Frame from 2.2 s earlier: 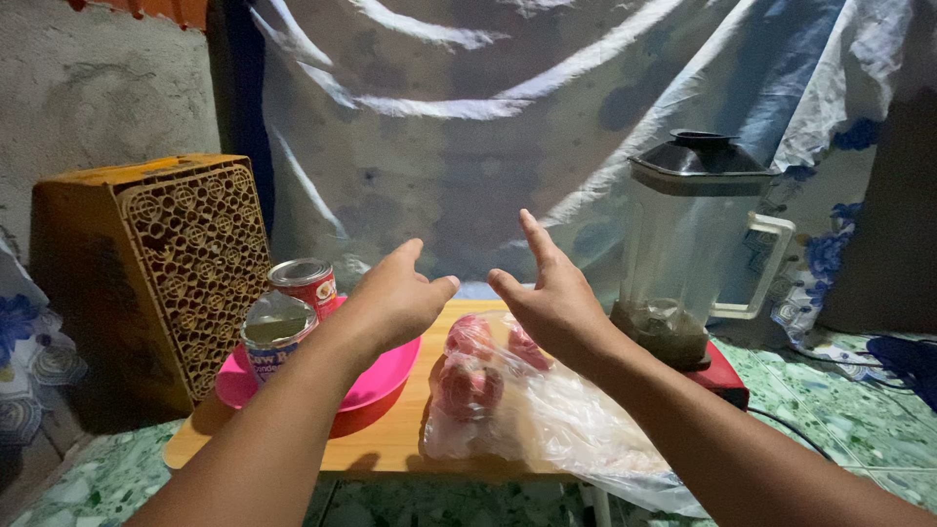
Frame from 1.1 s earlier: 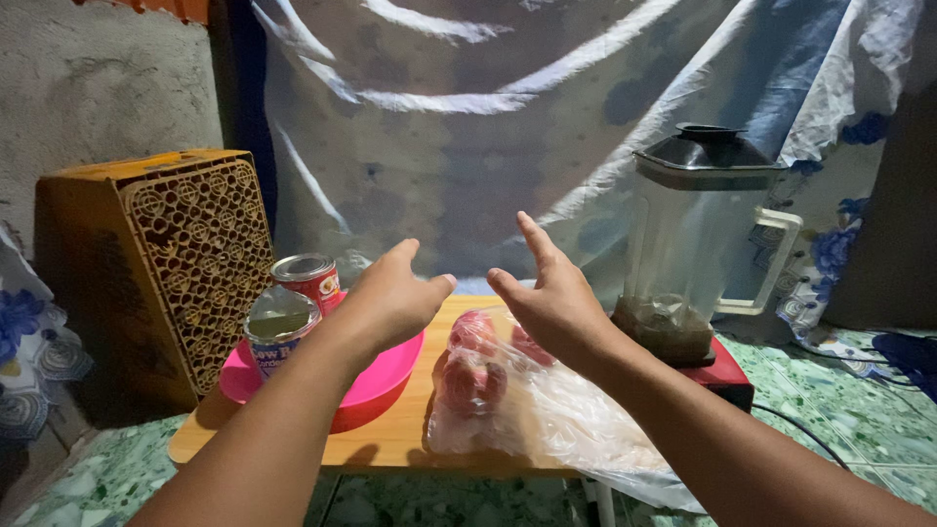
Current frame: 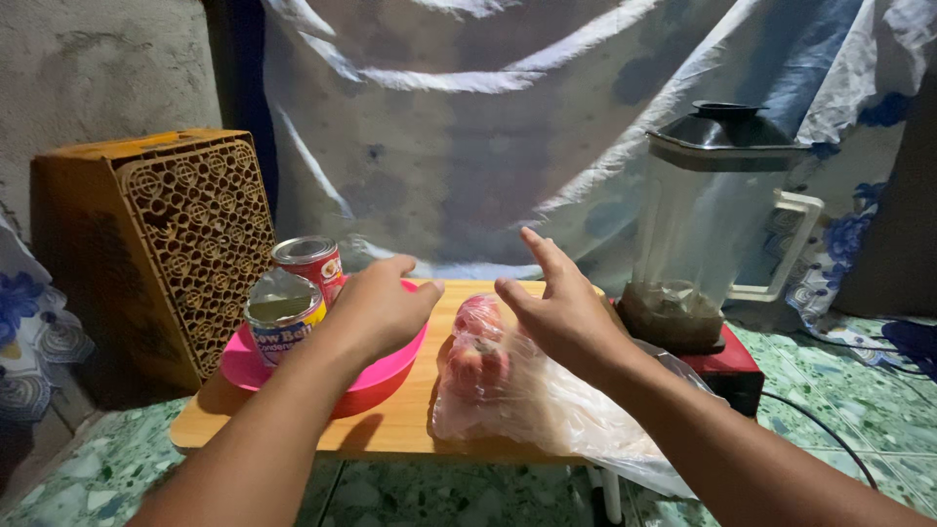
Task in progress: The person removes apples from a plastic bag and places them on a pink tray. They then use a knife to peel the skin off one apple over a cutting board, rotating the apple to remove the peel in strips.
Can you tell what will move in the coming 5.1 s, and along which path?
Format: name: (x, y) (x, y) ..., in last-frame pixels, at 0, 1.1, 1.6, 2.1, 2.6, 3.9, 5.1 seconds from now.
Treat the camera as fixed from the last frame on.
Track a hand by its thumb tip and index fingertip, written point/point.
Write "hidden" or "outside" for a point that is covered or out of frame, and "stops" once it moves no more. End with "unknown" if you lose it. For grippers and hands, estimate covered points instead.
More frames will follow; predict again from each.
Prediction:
orange-handled knife: hidden hidden (359, 361) (425, 363) (443, 315) (480, 331) (485, 352)
clear plastic bag: (553, 397) (553, 397) (578, 386) (574, 386) (563, 377) (523, 359) (561, 359)
red apple with cut patch: (543, 325) (543, 325) (543, 325) (543, 325) (543, 325) (540, 312) (615, 293)
left hand: (438, 287)/(409, 261) (391, 338)/(375, 339) (373, 327)/(363, 331) (467, 346)/(467, 350) (473, 325)/(445, 296) (498, 326)/(485, 293) (526, 340)/(494, 294)
right hand: (498, 283)/(527, 229) (505, 287)/(531, 240) (585, 300)/(619, 325) (598, 370)/(617, 353) (586, 269)/(594, 289) (525, 338)/(529, 293) (601, 290)/(602, 302)

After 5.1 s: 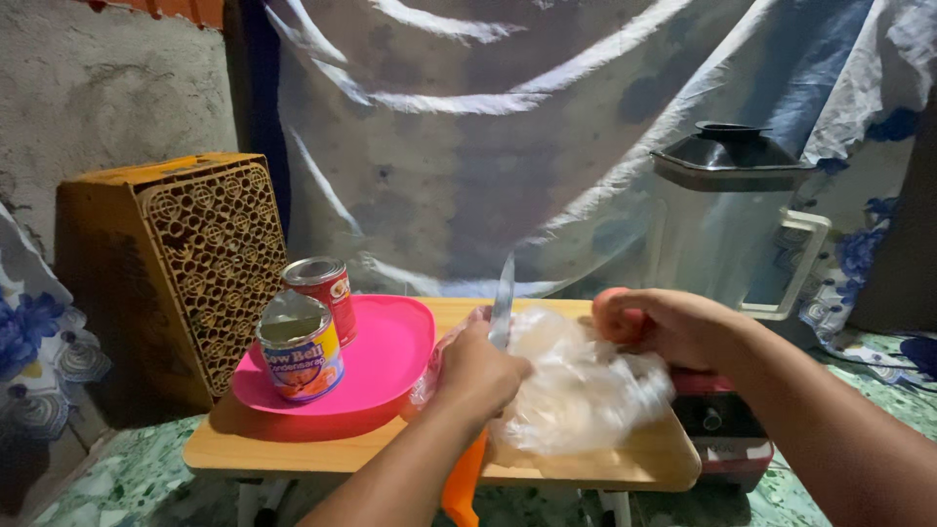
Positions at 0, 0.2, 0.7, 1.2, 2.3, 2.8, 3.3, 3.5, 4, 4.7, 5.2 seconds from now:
orange-handled knife: (490, 373) (491, 359) (366, 313) (362, 313) (431, 322) (444, 325) (452, 329) (460, 336) (460, 341) (438, 324) (376, 294)
clear plastic bag: (564, 384) (554, 388) (554, 388) (554, 388) (511, 342) (540, 351) (526, 349) (531, 352) (550, 332) (566, 367) (566, 368)
red apple with cut patch: (619, 315) (616, 248) (405, 287) (384, 331) hidden (388, 346) stops
red apple: (484, 333) (484, 333) (484, 333) (484, 333) hidden hidden hidden hidden (543, 291) (483, 279) (402, 302)
left hand: (530, 362)/(499, 315) (552, 348)/(511, 337) (433, 295)/(418, 304) (414, 348)/(365, 329) (486, 304)/(455, 325) (470, 313)/(466, 325) (476, 319)/(483, 315) (494, 318)/(473, 325) (474, 342)/(463, 338) (505, 309)/(468, 261) (406, 299)/(392, 303)
right hand: (606, 311)/(607, 322) (588, 263)/(616, 251) (390, 327)/(419, 243) (606, 297)/(606, 309) (526, 310)/(520, 305) (532, 337)/(538, 338) (496, 329)/(498, 327) (496, 334)/(495, 322) (566, 285)/(529, 271) (480, 275)/(482, 294) (576, 268)/(578, 285)

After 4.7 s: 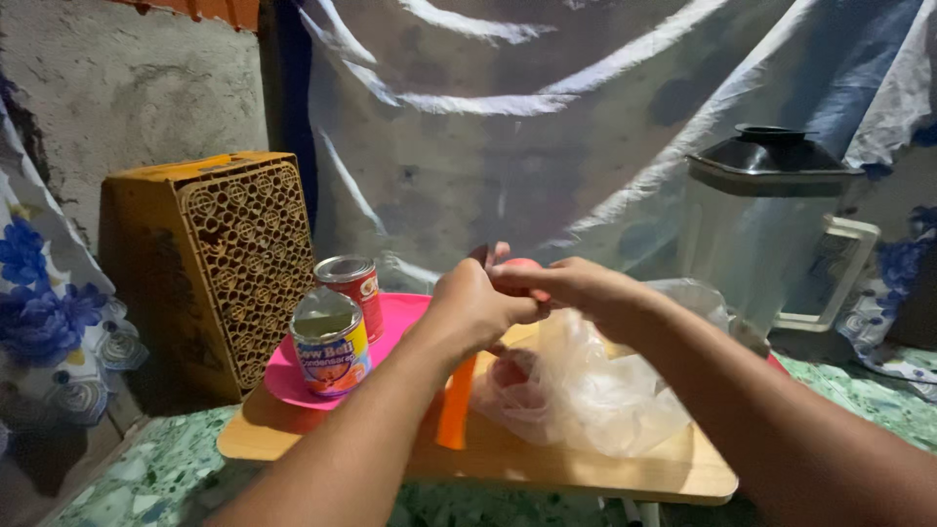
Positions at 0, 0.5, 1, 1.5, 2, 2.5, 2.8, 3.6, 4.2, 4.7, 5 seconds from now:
orange-handled knife: (470, 325) (406, 293) (433, 281) (468, 302) (467, 363) (467, 369) (466, 372) (493, 354) (488, 345) (373, 350) (347, 383)
clear plastic bag: (600, 373) (597, 374) (590, 389) (583, 377) (586, 391) (575, 379) (588, 385) (594, 391) (611, 371) stops
red apple: (518, 281) (433, 302) (440, 317) (437, 316) stops
red apple: (515, 376) (515, 376) (515, 376) (515, 376) (515, 376) (515, 376) (515, 376) (533, 383) (606, 212) (419, 325) (376, 362)
left hand: (539, 312)/(501, 262) (436, 299)/(422, 303) (433, 339)/(428, 334) (526, 285)/(480, 311) (489, 354)/(482, 355) (509, 347)/(491, 365) (515, 366)/(497, 375) (503, 361)/(509, 351) (543, 330)/(518, 328) (436, 321)/(429, 343) (400, 364)/(360, 373)
right hand: (515, 277)/(513, 296) (610, 272)/(611, 289) (573, 346)/(577, 356) (532, 357)/(527, 344) (577, 412)/(559, 368) (568, 394)/(553, 301) (612, 306)/(603, 286) (527, 410)/(530, 394) (595, 217)/(562, 210) (416, 370)/(432, 313) (395, 387)/(400, 315)

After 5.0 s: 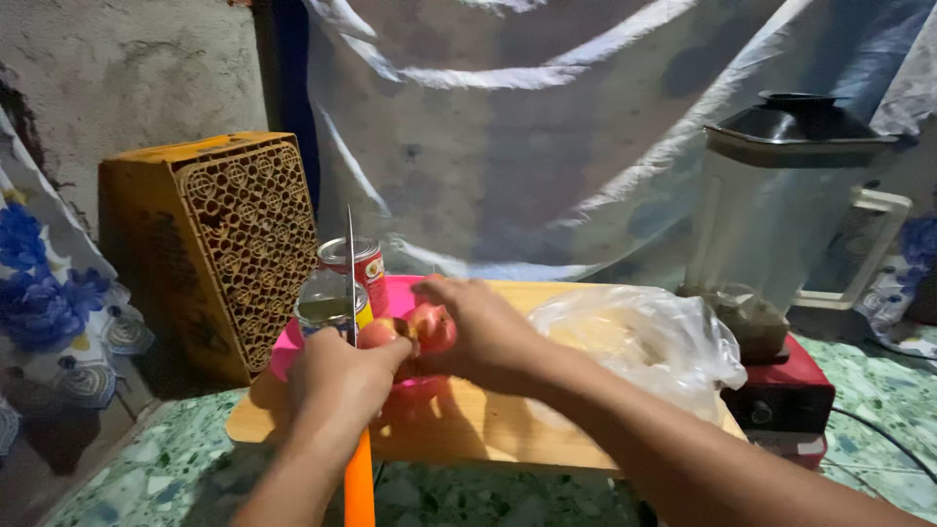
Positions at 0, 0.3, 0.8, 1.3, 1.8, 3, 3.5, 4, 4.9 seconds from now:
orange-handled knife: (354, 366) (366, 372) (467, 344) (449, 333) (456, 260) (479, 360) (480, 349) (475, 272) (554, 352)
clear plastic bag: (632, 348) (632, 348) (599, 349) (622, 357) (627, 345) (582, 352) (592, 356) (660, 203) (626, 360)
red apple: (384, 344) (398, 356) stops
left hand: (409, 346)/(367, 355) (413, 350)/(390, 377) (509, 306)/(493, 316) (494, 288)/(482, 294) (492, 273)/(497, 243) (498, 351)/(496, 352) (494, 333)/(492, 338) (527, 233)/(510, 254) (582, 333)/(516, 321)
right hand: (404, 370)/(408, 296) (577, 389)/(549, 312) (605, 307)/(561, 275) (648, 221)/(630, 228) (587, 252)/(573, 252) (623, 326)/(611, 329) (616, 326)/(632, 328) (741, 244)/(714, 249) (568, 397)/(555, 351)

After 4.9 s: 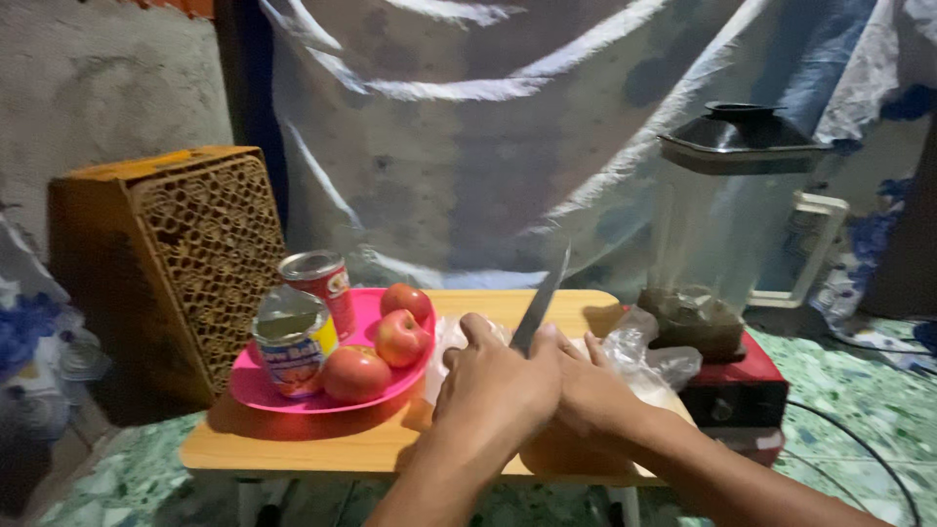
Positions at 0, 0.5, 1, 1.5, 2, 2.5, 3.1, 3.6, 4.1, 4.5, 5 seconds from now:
orange-handled knife: (509, 359) (470, 411) (454, 397) (421, 416) (435, 413) (448, 403) (515, 381) (524, 382) (530, 368) (529, 366) (511, 372)
clear plastic bag: (571, 366) (552, 382) (546, 381) stops
red apple with cut patch: (400, 338) (400, 338) (400, 338) (400, 338) (396, 331) (527, 298) (546, 354) stops
left hand: (536, 340)/(474, 329) (462, 438)/(459, 396) (472, 399)/(467, 405) (445, 405)/(444, 426) (451, 409)/(447, 414) (462, 404)/(458, 423) (517, 411)/(509, 394) (526, 427)/(516, 398) (536, 393)/(529, 382) (535, 392)/(527, 381) (519, 388)/(508, 374)
right hand: (530, 403)/(519, 357) (553, 403)/(550, 361) (581, 378)/(580, 345) (565, 327)/(576, 327) (414, 353)/(381, 309) (510, 323)/(521, 288) (524, 381)/(535, 352) (522, 376)/(532, 356) stops

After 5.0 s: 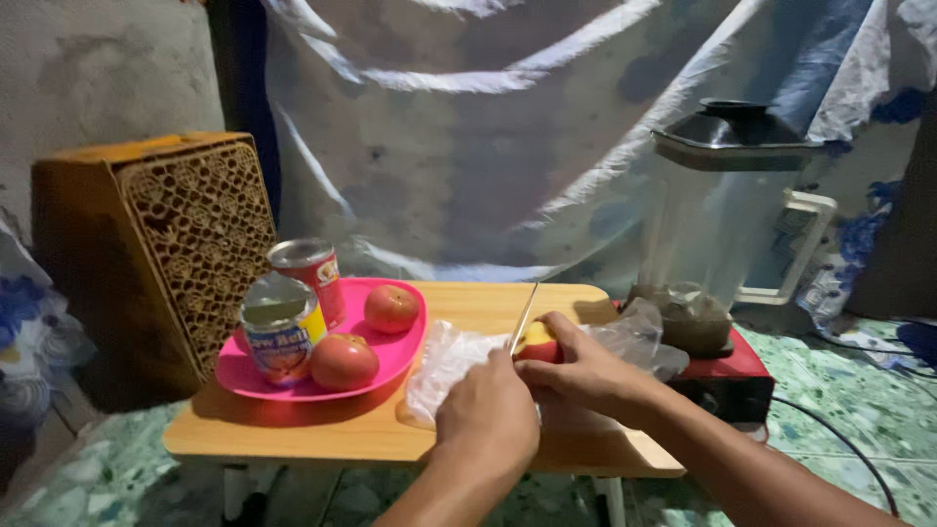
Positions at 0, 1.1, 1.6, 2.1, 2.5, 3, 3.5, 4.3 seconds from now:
orange-handled knife: (504, 366) (521, 336) (523, 354) (514, 349) (500, 337) (524, 356) stops
left hand: (511, 382)/(501, 368) (534, 336)/(508, 312) (539, 359)/(519, 316) (531, 354)/(524, 324) (506, 341)/(506, 332) (529, 360)/(518, 325) (531, 368)/(526, 338) (532, 357)/(523, 334)
right hand: (519, 367)/(526, 347) (545, 338)/(543, 314) (550, 343)/(536, 338) (546, 347)/(534, 337) (531, 360)/(512, 340) (547, 349)/(533, 331) (548, 362)/(536, 335) (551, 363)/(530, 329)

